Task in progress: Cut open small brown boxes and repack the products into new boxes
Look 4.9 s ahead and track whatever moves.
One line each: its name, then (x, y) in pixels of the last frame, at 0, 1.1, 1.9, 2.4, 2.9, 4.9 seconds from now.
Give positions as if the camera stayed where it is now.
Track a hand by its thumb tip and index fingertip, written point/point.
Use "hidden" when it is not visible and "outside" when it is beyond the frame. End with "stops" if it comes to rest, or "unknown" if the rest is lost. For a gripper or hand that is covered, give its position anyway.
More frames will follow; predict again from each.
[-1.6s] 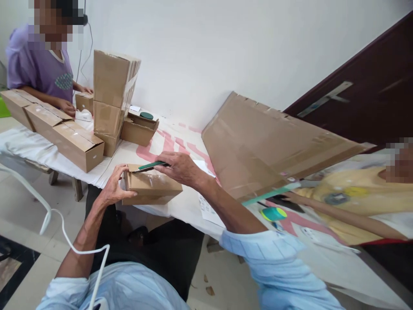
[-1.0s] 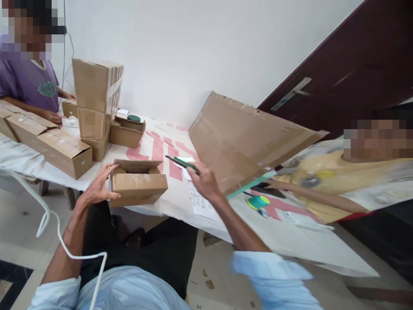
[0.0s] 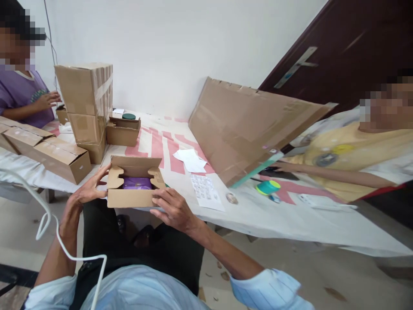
small brown cardboard box: (134, 185) (137, 186) (142, 187) (142, 187) (142, 187) (137, 153)
purple packet: (137, 183) (133, 183) (143, 161) (137, 134) (134, 144) (127, 134)
left hand: (112, 191)/(112, 163) (120, 196)/(113, 165) (131, 174)/(126, 144) (134, 137)/(128, 135) (133, 145)/(127, 153) (119, 145)/(117, 147)
right hand: (152, 206)/(152, 207) (144, 184)/(144, 187) (148, 148)/(152, 152) (148, 129)/(142, 132) unknown

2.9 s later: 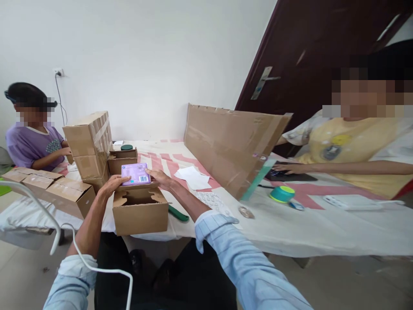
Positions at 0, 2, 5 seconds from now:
small brown cardboard box: (141, 211) (140, 183) (128, 165)
purple packet: (136, 174) (130, 165) hidden
left hand: (133, 176)/(130, 183) (123, 175)/(123, 178) unknown

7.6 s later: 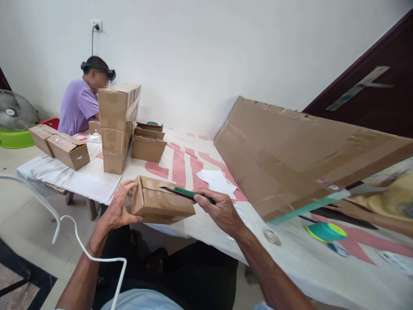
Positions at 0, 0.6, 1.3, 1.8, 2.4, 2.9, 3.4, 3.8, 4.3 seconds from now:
green utility knife: (190, 195) (166, 189) (155, 184) (185, 186) (194, 192) hidden hidden hidden hidden
small brown cardboard box: (163, 201) (156, 204) (156, 204) (155, 203) (154, 197) (154, 197) (154, 201) (156, 204) (157, 203)
left hand: (140, 217)/(138, 185) (134, 221)/(134, 192) (133, 219)/(134, 189) (134, 217)/(134, 190) (131, 210)/(134, 177) (131, 209)/(132, 176) (134, 210)/(134, 178) (133, 213)/(133, 179) (135, 216)/(135, 179)
right hand: (193, 195)/(191, 199) (169, 188)/(169, 194) (158, 183)/(164, 186) (180, 186)/(190, 190) (197, 196)/(197, 195) (177, 199)/(171, 199) (170, 203)/(163, 201) (173, 198)/(172, 194) (165, 207)/(166, 197)

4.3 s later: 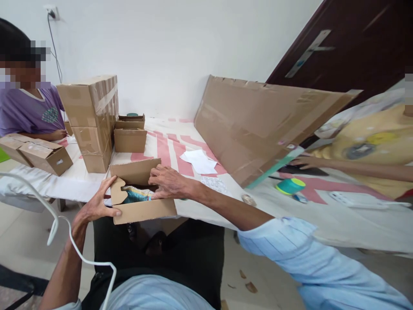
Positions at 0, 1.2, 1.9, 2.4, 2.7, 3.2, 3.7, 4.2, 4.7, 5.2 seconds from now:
small brown cardboard box: (142, 195) (147, 192) (144, 185) (144, 185) (144, 185) (144, 185) (144, 185) (149, 179) (143, 161) (130, 145)
light blue snack pouch: (137, 194) (153, 176) (143, 130) (147, 142) (150, 149) (141, 146) (134, 144) (135, 140) (135, 140) hidden
left hand: (121, 211)/(118, 176) (123, 202)/(119, 170) (129, 139)/(121, 131) (134, 153)/(127, 145) (131, 157)/(125, 154) (137, 165)/(136, 163) (136, 161)/(138, 152) (137, 160)/(138, 152) (115, 178)/(113, 178) (136, 169)/(136, 160)
right hand: (151, 197)/(151, 187) (163, 164)/(167, 172) (165, 133)/(159, 133) (157, 147)/(161, 148) (155, 153)/(160, 156) (147, 152)/(150, 154) (148, 147)/(149, 150) (167, 164)/(166, 163) (160, 152)/(164, 156) (156, 140)/(156, 145)

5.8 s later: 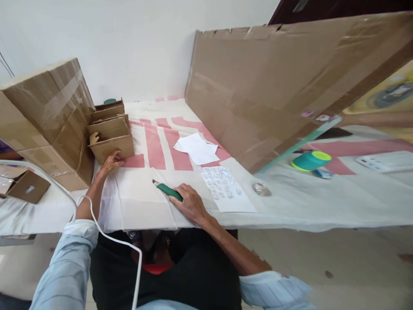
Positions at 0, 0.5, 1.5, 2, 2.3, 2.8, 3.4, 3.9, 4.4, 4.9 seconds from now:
green utility knife: (168, 190) (173, 191) (174, 194) (175, 194) (175, 193) (172, 187) (181, 190) stops
small brown cardboard box: (23, 184) (23, 184) (22, 190) (37, 197) (47, 201) (64, 208) (122, 199) stops
small white label sticker: hidden hidden (34, 197) (34, 197) (34, 197) (80, 215) (136, 214) (132, 213) (133, 209) (135, 213)
left hand: (123, 163)/(122, 153) (126, 169)/(126, 154) (31, 209)/(32, 191) unknown
right hand: (171, 196)/(171, 194) (176, 195)/(176, 194) (175, 197)/(178, 195) (177, 198)/(179, 195) (177, 197)/(178, 194) (175, 189)/(174, 186) (143, 210)/(135, 199) (137, 215)/(126, 211) (142, 215)/(135, 214) (136, 219)/(138, 215)

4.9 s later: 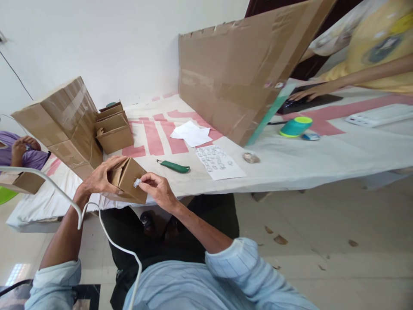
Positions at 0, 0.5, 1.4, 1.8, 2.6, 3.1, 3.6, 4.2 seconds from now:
small white label sticker: (137, 183) (139, 181) (222, 165) (214, 169) (211, 168) (217, 164) hidden hidden
right hand: (138, 184)/(140, 184) (142, 182)/(144, 184) (221, 166)/(225, 168) (218, 171)/(221, 173) (217, 171)/(213, 174) (218, 165)/(212, 166) (213, 177)/(213, 174) (213, 177)/(210, 179)

